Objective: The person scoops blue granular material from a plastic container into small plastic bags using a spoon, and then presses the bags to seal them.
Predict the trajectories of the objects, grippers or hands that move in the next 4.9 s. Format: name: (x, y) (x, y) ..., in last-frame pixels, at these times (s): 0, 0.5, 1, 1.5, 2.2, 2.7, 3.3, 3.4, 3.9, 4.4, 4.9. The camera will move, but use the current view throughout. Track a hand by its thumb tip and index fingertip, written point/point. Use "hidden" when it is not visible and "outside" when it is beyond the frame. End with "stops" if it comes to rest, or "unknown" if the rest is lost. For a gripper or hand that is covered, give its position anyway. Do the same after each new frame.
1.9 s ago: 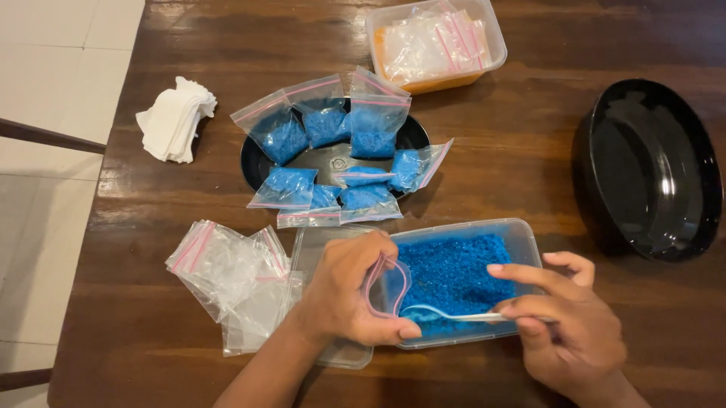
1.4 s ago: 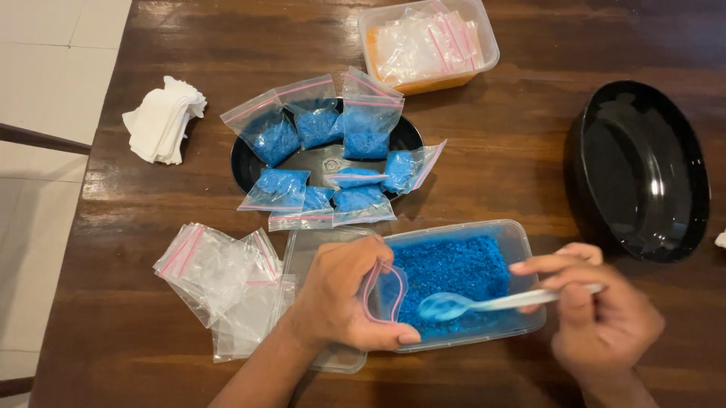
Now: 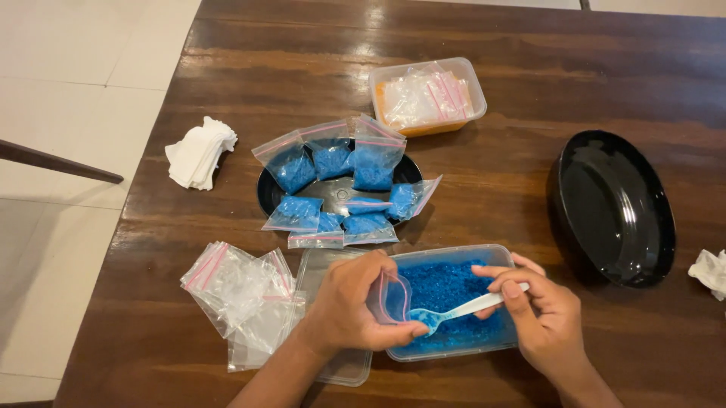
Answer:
white plastic spoon: (468, 307) (499, 287) (511, 293) (506, 320) outside outside (685, 395) (674, 377) (623, 330) (667, 350) (689, 338)
small clear zip bag with pink seal: (390, 298) (397, 295) (403, 294) (408, 295) (477, 287) (491, 296) (491, 295) (490, 303) (471, 295) (472, 288) (453, 280)
left hand: (425, 334)/(394, 285) (433, 325)/(401, 280) (442, 318)/(404, 283) (446, 311)/(405, 282) (524, 319)/(471, 259) (536, 334)/(485, 278) (534, 335)/(486, 282) (533, 336)/(484, 282) (521, 322)/(469, 274) (519, 324)/(472, 278) (496, 317)/(453, 271)
right hand: (510, 281)/(495, 293) (558, 262)/(530, 267) (579, 280)/(556, 280) (556, 301)/(526, 302) (663, 319)/(620, 289) (660, 311)/(604, 286) (666, 298)/(616, 271) (647, 292)/(598, 267) (612, 264)/(557, 265) (646, 281)/(579, 277) (684, 282)/(593, 273)

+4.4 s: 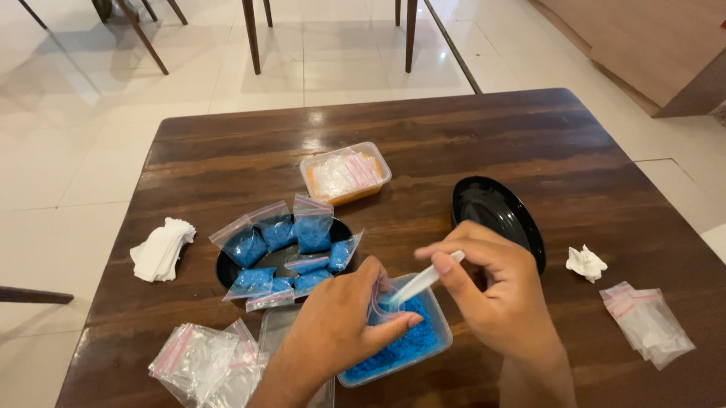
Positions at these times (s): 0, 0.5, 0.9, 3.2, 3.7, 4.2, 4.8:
white plastic spoon: (420, 282) (432, 275) (471, 250) (382, 281) (399, 295) (394, 305) (386, 317)
small clear zip bag with pink seal: (383, 303) (374, 302) (369, 298) (311, 272) (302, 289) (303, 308) (324, 321)
left hand: (418, 320)/(384, 296) (408, 322)/(374, 296) (402, 322)/(361, 296) (353, 289)/(304, 259) (332, 296)/(304, 252) (325, 319)/(311, 281) (357, 335)/(329, 290)
right hand: (436, 259)/(415, 268) (445, 254)/(420, 263) (525, 215)/(503, 225) (455, 308)/(435, 248) (408, 267)/(410, 257) (416, 279)/(414, 285) (409, 289)/(407, 298)

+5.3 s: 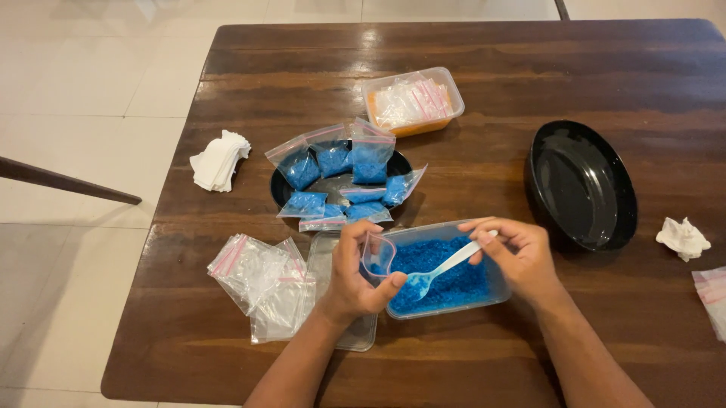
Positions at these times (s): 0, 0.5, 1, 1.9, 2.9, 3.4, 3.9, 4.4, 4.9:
white plastic spoon: (449, 263) (483, 232) (475, 233) (369, 270) (371, 278) (370, 276) (405, 251) (492, 251) (495, 266)
small clear zip bag with pink seal: (378, 256) (390, 252) (396, 250) (375, 260) (363, 260) (362, 264) (366, 256) (339, 267) (350, 299)
left hand: (405, 275)/(379, 229) (419, 266)/(398, 226) (420, 266)/(408, 227) (400, 261)/(388, 247) (383, 275)/(366, 243) (383, 273)/(364, 247) (396, 257)/(357, 238) (368, 266)/(335, 257) (385, 313)/(345, 264)
right hand: (480, 230)/(472, 241) (536, 207)/(527, 204) (532, 214)/(521, 209) (377, 260)/(367, 249) (369, 282)/(361, 273) (367, 276)/(359, 272) (427, 226)/(414, 223) (543, 220)/(517, 219) (537, 246)/(516, 244)

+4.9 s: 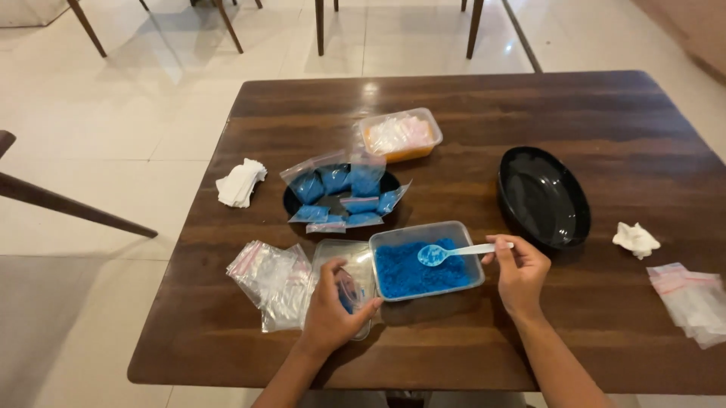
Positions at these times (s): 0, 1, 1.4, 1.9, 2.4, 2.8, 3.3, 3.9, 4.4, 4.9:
white plastic spoon: (465, 250) (436, 256) (441, 256) (432, 259) stops
small clear zip bag with pink seal: (349, 291) (379, 254) (396, 250) (399, 251) (370, 237) (354, 248) stops
left hand: (380, 302)/(345, 263) (405, 272)/(376, 246) (421, 275)/(399, 237) (415, 272)/(399, 236) (397, 255)/(369, 230) (377, 249)/(358, 240) (374, 257)/(355, 246) stops
right hand: (501, 238)/(486, 240) (459, 259)/(453, 259) (461, 251)/(449, 244) (440, 272)/(417, 262) (420, 275)/(434, 268) (464, 255)/(468, 248) (480, 241)/(469, 253) (506, 229)/(472, 219) (499, 266)/(510, 206) (483, 244)/(515, 203)

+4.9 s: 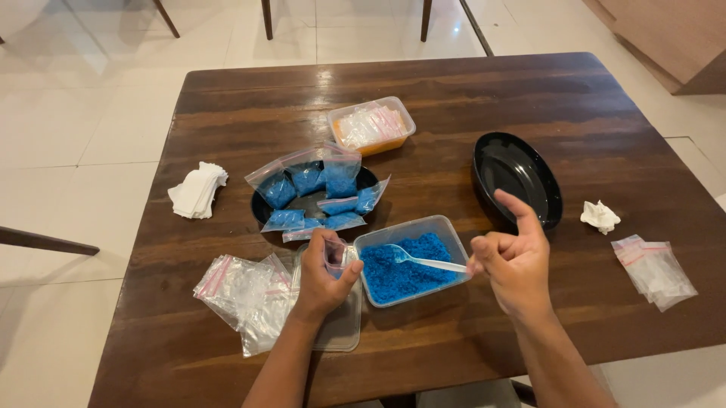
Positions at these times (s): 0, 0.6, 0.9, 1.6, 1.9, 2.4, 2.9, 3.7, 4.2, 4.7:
white plastic spoon: (430, 262) (430, 262) (430, 262) (430, 262) (430, 262) (430, 262) (430, 262) (420, 262) (412, 280) (420, 252)
small clear zip bag with pink seal: (337, 256) (336, 258) (335, 257) (331, 255) (332, 255) (334, 255) (336, 256) (345, 261) (348, 262) (352, 261)
left hand: (361, 262)/(340, 250) (359, 261)/(340, 248) (358, 260)/(340, 250) (353, 259)/(335, 248) (355, 259)/(335, 248) (356, 257)/(337, 247) (360, 258)/(339, 247) (371, 269)/(344, 254) (374, 269)/(345, 255) (382, 275)/(349, 256)
right hand: (475, 240)/(500, 194) (478, 253)/(481, 201) (507, 259)/(471, 230) outside/(395, 369) outside/(412, 383) (501, 295)/(449, 287) (455, 277)/(468, 247) (435, 259)/(429, 261) (428, 273)/(421, 275) (446, 246)/(439, 246)

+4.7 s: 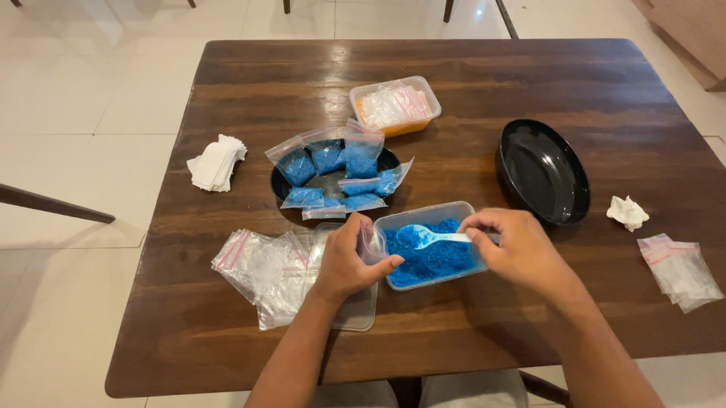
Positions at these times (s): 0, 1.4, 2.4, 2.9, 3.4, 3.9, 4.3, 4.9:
white plastic spoon: (447, 237) (384, 234) (381, 241) (422, 222) (481, 232) (497, 250) (499, 252) (467, 241)
small clear zip bag with pink seal: (372, 243) (371, 245) (364, 243) (371, 246) (397, 237) (408, 226) (407, 226) (344, 238)
left hand: (402, 259)/(368, 238) (400, 254)/(363, 235) (391, 246)/(364, 239) (404, 261)/(365, 238) (426, 260)/(393, 227) (434, 258)/(403, 216) (432, 258)/(399, 222) (326, 201)/(340, 212)
right hand: (469, 233)/(461, 233) (381, 221)/(375, 225) (376, 232)/(371, 243) (450, 201)/(437, 214) (516, 234)/(492, 235) (526, 258)/(502, 258) (535, 254)/(512, 258) (485, 236)/(484, 232)

